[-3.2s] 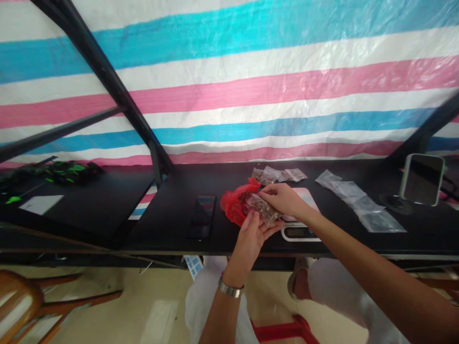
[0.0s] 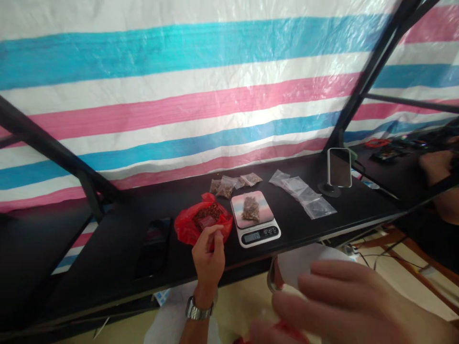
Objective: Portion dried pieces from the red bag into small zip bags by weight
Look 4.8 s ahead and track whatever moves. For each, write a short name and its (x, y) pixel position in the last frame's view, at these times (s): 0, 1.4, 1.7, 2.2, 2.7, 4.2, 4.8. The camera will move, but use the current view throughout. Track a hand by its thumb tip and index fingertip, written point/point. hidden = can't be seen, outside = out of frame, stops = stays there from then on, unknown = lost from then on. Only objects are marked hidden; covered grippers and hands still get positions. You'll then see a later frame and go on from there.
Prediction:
small zip bag of dried pieces: (250, 208) (249, 209) (242, 212) (216, 215) (227, 217) (184, 218) (199, 217)
left hand: (219, 230)/(223, 229) (212, 238)/(220, 237) (190, 237)/(198, 234) (210, 205)/(224, 207) (220, 214)/(230, 212) (177, 212)/(184, 217) (195, 207)/(201, 215)

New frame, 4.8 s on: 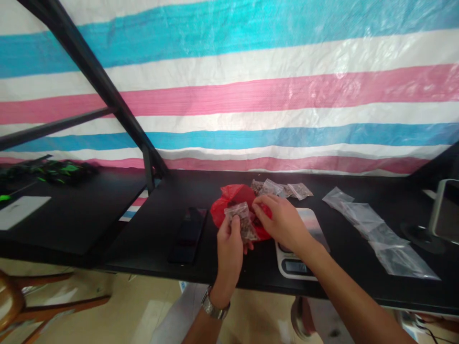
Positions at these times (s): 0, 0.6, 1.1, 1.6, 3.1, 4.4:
small zip bag of dried pieces: (242, 222) (247, 221) (234, 215) (233, 220) (301, 229) (301, 227)
left hand: (242, 211)/(244, 220) (237, 212)/(246, 211) (230, 212)/(241, 208) (234, 214)/(247, 212) (261, 227)/(268, 229) (276, 228)/(281, 225)
right hand: (253, 208)/(251, 210) (250, 206)/(239, 212) (263, 198)/(247, 198) (270, 197)/(255, 200) (319, 206)/(315, 203) (304, 207)/(300, 210)

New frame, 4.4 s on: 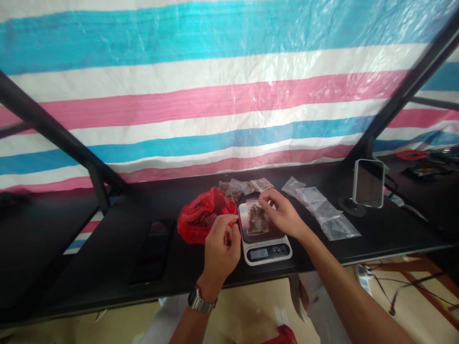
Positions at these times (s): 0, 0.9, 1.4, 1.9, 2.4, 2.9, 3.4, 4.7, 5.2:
small zip bag of dried pieces: (257, 219) (210, 220) (209, 218) (228, 223) (244, 221) (261, 223) (262, 223) (250, 222) (221, 254)
left hand: (235, 225)/(239, 221) (205, 222)/(208, 223) (205, 212)/(210, 220) (225, 217)/(229, 222) (240, 221)/(243, 213) (230, 213)/(239, 215) (228, 216)/(235, 221) (244, 223)/(239, 212) (225, 259)/(235, 263)
right hand: (259, 200)/(257, 204) (248, 197)/(239, 199) (251, 198)/(243, 204) (241, 207)/(237, 209) (248, 208)/(246, 210) (267, 204)/(264, 198) (278, 194)/(273, 195) (253, 207)/(254, 212) (215, 210)/(216, 214)

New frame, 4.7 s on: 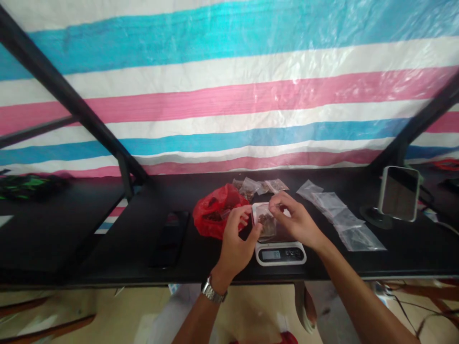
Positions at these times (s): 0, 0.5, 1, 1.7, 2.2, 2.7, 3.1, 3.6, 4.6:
small zip bag of dried pieces: (265, 222) (238, 248) (213, 247) (211, 229) (202, 227) (186, 227) (197, 225) (208, 224) (227, 239)
small clear plastic scoop cup: hidden (218, 216) (219, 211) (205, 215) (222, 209) (216, 217) (216, 210) (203, 213) hidden
left hand: (258, 222)/(253, 210) (241, 254)/(248, 260) (222, 255)/(221, 251) (223, 235)/(219, 228) (214, 230)/(211, 225) (196, 223)/(197, 220) (208, 223)/(205, 221) (220, 223)/(217, 217) (214, 224)/(243, 236)
right hand: (268, 206)/(268, 212) (231, 206)/(230, 211) (220, 213)/(223, 211) (217, 215)/(218, 214) (227, 211)/(226, 208) (218, 221)/(216, 222) (222, 206)/(223, 206) (214, 220)/(207, 213) (227, 224)/(227, 227)

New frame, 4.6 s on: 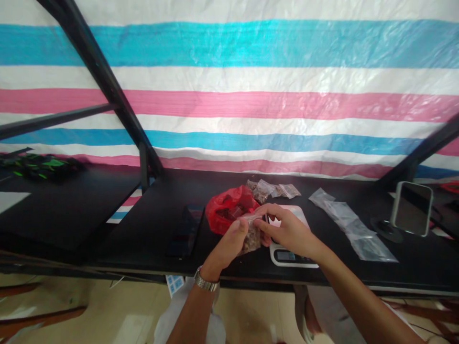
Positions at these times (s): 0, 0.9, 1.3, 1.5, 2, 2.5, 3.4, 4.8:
small zip bag of dried pieces: (250, 234) (286, 227) (286, 227) (286, 227) (288, 214) (283, 211) (285, 215) (284, 215)
left hand: (247, 216)/(267, 232) (248, 205)/(252, 210) (238, 206)/(243, 211) (233, 206)/(239, 211) (246, 209)/(251, 211) (280, 202)/(277, 206) (285, 207)/(286, 210) (283, 203)/(279, 208)
right hand: (255, 218)/(253, 222) (320, 199)/(313, 201) (308, 199)/(302, 202) (302, 199)/(297, 202) (293, 200)/(292, 207) (300, 202)/(297, 198) (290, 204)/(292, 198) (292, 200)/(297, 196)

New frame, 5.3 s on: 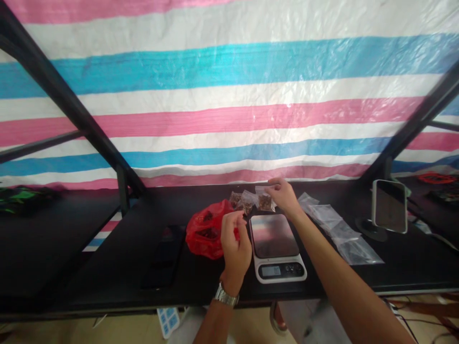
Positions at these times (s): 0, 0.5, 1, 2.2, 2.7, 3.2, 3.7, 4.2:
empty clear zip bag: (322, 213) (322, 213) (327, 206) (198, 265) (180, 245) (175, 240) (174, 241) (179, 249)
red plastic bag: (209, 229) (209, 229) (209, 229) (209, 229) (211, 229) (219, 228) (220, 229) (223, 233)
left hand: (241, 219)/(244, 214) (251, 229)/(261, 234) (253, 232)/(263, 236) (210, 257)/(210, 247) (198, 233)/(198, 227) (186, 223)/(192, 222) (181, 223)/(190, 220) (189, 227)/(195, 225)
right hand: (263, 187)/(265, 183) (321, 214)/(321, 214) (326, 206)/(323, 206) (225, 230)/(226, 229) (211, 227)/(215, 224) (212, 219)/(217, 216) (220, 217)/(224, 213) (224, 222)/(227, 218)

